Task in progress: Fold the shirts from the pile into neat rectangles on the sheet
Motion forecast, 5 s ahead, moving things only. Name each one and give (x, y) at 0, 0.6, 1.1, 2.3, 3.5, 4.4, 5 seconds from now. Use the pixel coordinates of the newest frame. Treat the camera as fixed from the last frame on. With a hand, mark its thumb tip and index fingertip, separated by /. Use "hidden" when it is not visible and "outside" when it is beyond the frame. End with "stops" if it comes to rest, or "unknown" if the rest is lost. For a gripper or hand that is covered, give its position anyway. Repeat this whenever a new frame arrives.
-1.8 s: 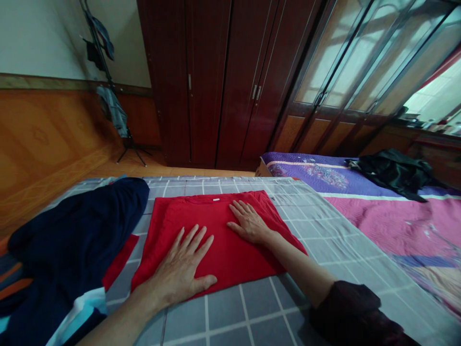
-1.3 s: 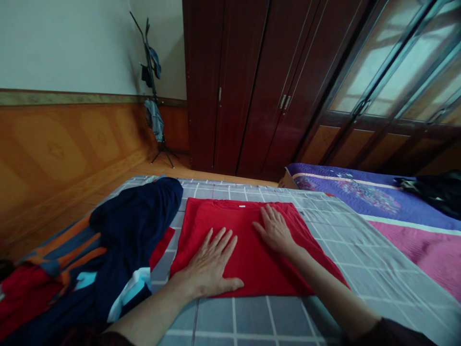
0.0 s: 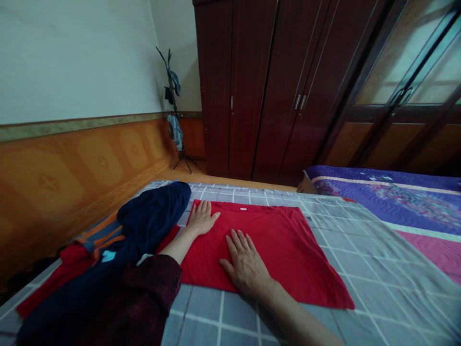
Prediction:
left hand: (220, 213)/(211, 203) (215, 226)/(212, 211) (210, 244)/(208, 224) (210, 223)/(203, 209) (238, 255)/(234, 233) (239, 270)/(239, 240) unknown
right hand: (221, 260)/(226, 237) (222, 261)/(227, 238) (222, 261)/(227, 238) (222, 260)/(227, 237) (225, 263)/(225, 236) (268, 245)/(273, 226) (276, 219)/(286, 209)

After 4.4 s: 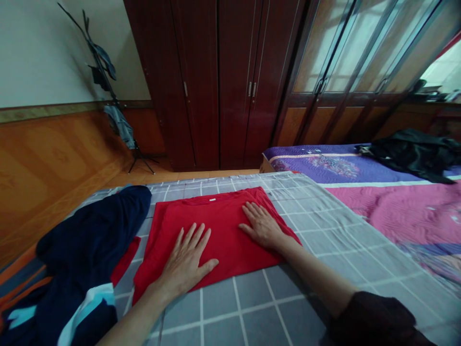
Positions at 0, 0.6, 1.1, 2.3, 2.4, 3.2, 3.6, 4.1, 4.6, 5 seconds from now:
red T-shirt: (216, 237) (216, 237) (216, 237) (214, 237) (212, 239) (175, 248) (174, 243) (174, 243) (165, 248) (173, 246)
right hand: (238, 228)/(241, 209) (243, 202)/(251, 190) (247, 202)/(256, 191) (282, 235)/(291, 236) (282, 236)/(291, 239) (227, 207)/(223, 208) (147, 261)/(147, 253) (143, 269)/(140, 267) (191, 247)/(196, 230) (212, 245)/(212, 222)

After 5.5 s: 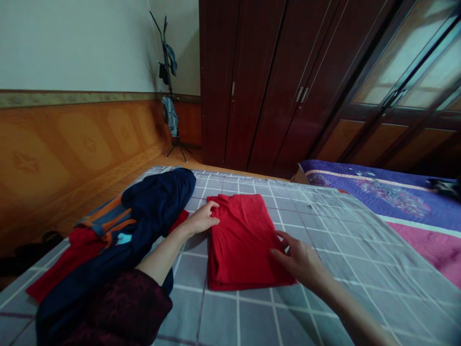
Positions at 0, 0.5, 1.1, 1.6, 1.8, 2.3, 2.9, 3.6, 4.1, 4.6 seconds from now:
left hand: (219, 222)/(221, 209) (220, 221)/(220, 202) (216, 207)/(214, 209) (207, 205)/(208, 208) (212, 206)/(210, 199) (213, 204)/(214, 203) (214, 201)/(208, 207) (218, 212)/(211, 217) (221, 238)/(212, 237) (218, 238)/(214, 237)
right hand: (274, 248)/(272, 234) (226, 278)/(219, 280) (221, 295)/(223, 291) (220, 293)/(223, 289) (220, 293)/(223, 290) (222, 293)/(224, 292) (221, 288)/(225, 292) (224, 288)/(223, 294) stops

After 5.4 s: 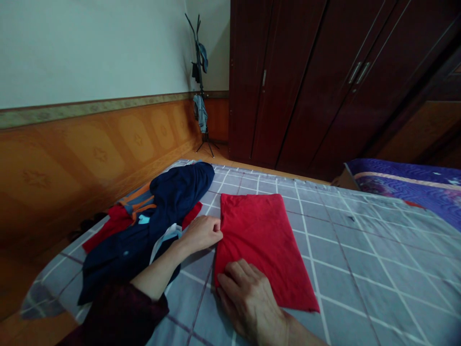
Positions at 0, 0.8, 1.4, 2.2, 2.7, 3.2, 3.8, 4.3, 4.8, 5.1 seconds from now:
left hand: (215, 231)/(215, 235) (214, 246)/(215, 251) (215, 240)/(216, 246) (252, 227)/(253, 211) (267, 221)/(263, 202) (250, 257)/(246, 222) (258, 269)/(245, 223) (257, 269)/(246, 224) (256, 268)/(247, 226) (261, 260)/(250, 219)
right hand: (223, 288)/(222, 295) (227, 295)/(224, 304) (224, 302)/(226, 310) (223, 299)/(221, 298) (223, 305)/(224, 301) (266, 233)/(266, 217) (269, 217)/(274, 203) (244, 205)/(244, 198) (226, 209)/(228, 199) (254, 212)/(259, 200)

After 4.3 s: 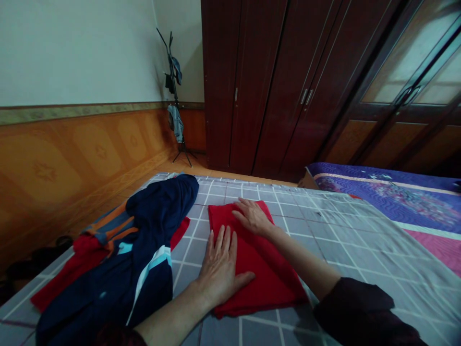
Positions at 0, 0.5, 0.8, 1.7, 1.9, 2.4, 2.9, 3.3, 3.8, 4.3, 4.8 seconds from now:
left hand: (252, 275)/(237, 233) (252, 275)/(238, 234) (255, 266)/(240, 227) unknown
right hand: (233, 214)/(232, 207) (216, 220)/(217, 210) (243, 220)/(245, 207) (265, 211)/(268, 214) (268, 210)/(268, 213) (256, 214)/(256, 205) (259, 217)/(265, 204) (246, 228)/(250, 211) (241, 226)/(243, 209) (250, 225)/(250, 211) (248, 250)/(246, 228)

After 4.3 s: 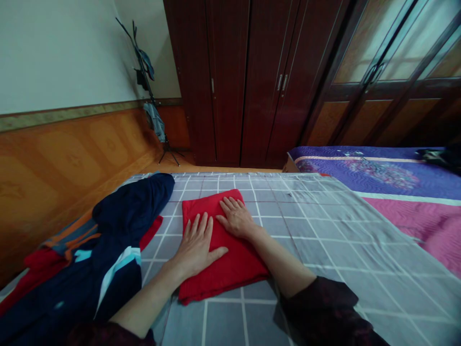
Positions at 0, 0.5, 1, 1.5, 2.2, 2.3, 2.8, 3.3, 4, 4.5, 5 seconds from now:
left hand: (225, 250)/(211, 220) (218, 257)/(206, 225) (226, 287)/(219, 236) (224, 289)/(218, 235) (240, 317)/(233, 255) (239, 309)/(232, 260) (234, 279)/(230, 245) (231, 268)/(228, 234) (247, 268)/(239, 230) (226, 268)/(220, 229) (227, 266)/(221, 230)
right hand: (220, 214)/(222, 201) (216, 238)/(217, 217) (229, 257)/(227, 228) (231, 250)/(233, 223) (234, 247)/(227, 227) (237, 242)/(231, 223) (230, 252)/(222, 232) (230, 248)/(228, 224) (241, 238)/(239, 220) (223, 253)/(216, 229) (225, 238)/(225, 215)

